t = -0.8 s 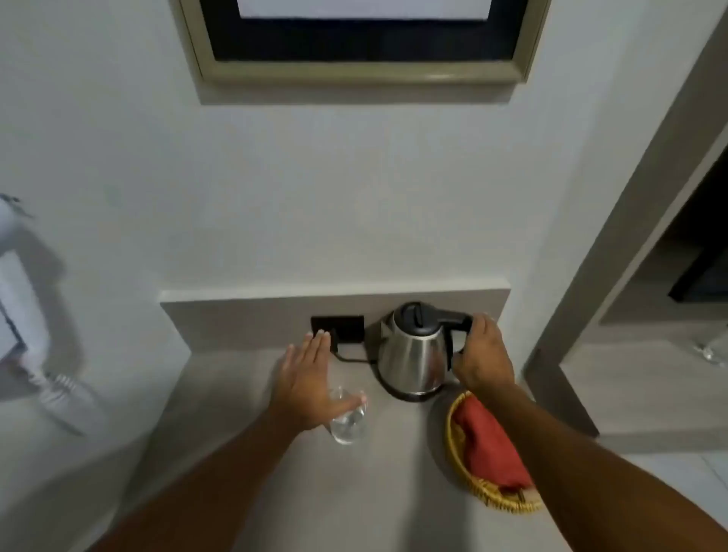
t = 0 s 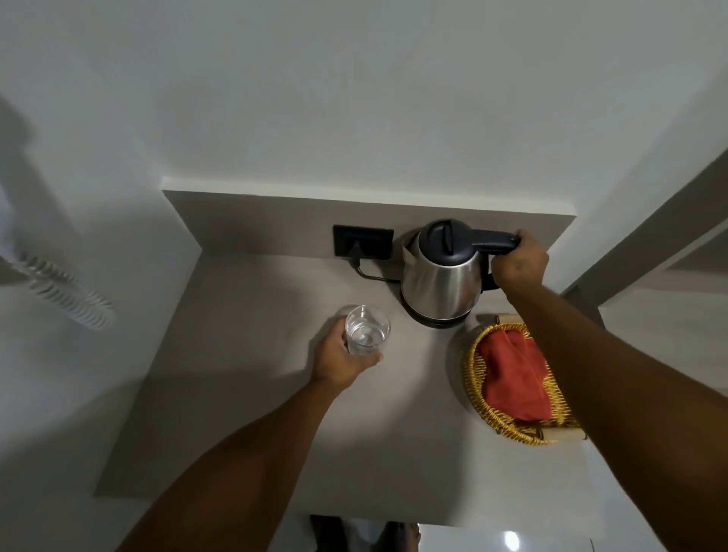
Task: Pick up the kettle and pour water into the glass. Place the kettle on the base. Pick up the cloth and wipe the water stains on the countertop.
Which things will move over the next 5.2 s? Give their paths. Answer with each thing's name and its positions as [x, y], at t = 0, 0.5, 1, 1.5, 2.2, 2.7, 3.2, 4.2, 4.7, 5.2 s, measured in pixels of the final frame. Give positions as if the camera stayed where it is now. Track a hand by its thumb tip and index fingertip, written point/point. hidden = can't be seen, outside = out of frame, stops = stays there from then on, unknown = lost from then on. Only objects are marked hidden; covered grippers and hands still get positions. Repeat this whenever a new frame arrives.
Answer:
stainless steel electric kettle: [445, 271] [426, 277] [423, 270] [426, 248] [432, 248] [429, 256] [443, 275] [452, 271] stops
red cloth: [514, 374] [514, 374] [514, 374] [514, 374] [514, 374] [514, 374] [514, 374] [514, 374] [506, 359] [415, 370]
left hand: [380, 362]/[358, 322] [379, 362]/[360, 326] [378, 362]/[361, 330] [380, 361]/[359, 326] [380, 361]/[361, 326] [379, 361]/[360, 325] [378, 361]/[359, 324] [381, 362]/[358, 321] [370, 360]/[336, 315] [380, 364]/[353, 309]
right hand: [503, 253]/[501, 244] [422, 236]/[418, 222] [391, 247]/[384, 234] [391, 222]/[384, 213] [392, 219]/[387, 208] [400, 227]/[395, 218] [484, 249]/[486, 235] [506, 305]/[537, 283] [490, 357]/[504, 338] [390, 378]/[404, 352]

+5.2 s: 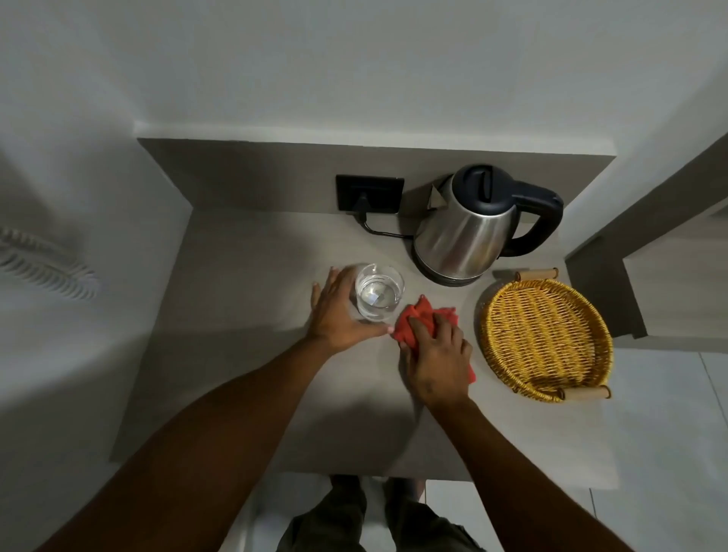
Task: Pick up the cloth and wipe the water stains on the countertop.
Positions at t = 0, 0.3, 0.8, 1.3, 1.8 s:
clear drinking glass: [378, 291] [371, 276] [305, 265] [314, 278] [366, 298]
red cloth: [430, 331] [409, 348] [408, 304] [367, 297] [441, 319]
left hand: [393, 326]/[362, 269] [391, 302]/[365, 259] [327, 290]/[300, 254] [337, 303]/[313, 265] [384, 327]/[362, 280]
right hand: [403, 340]/[417, 313] [380, 368]/[387, 337] [385, 310]/[392, 286] [342, 307]/[349, 290] [414, 325]/[428, 304]

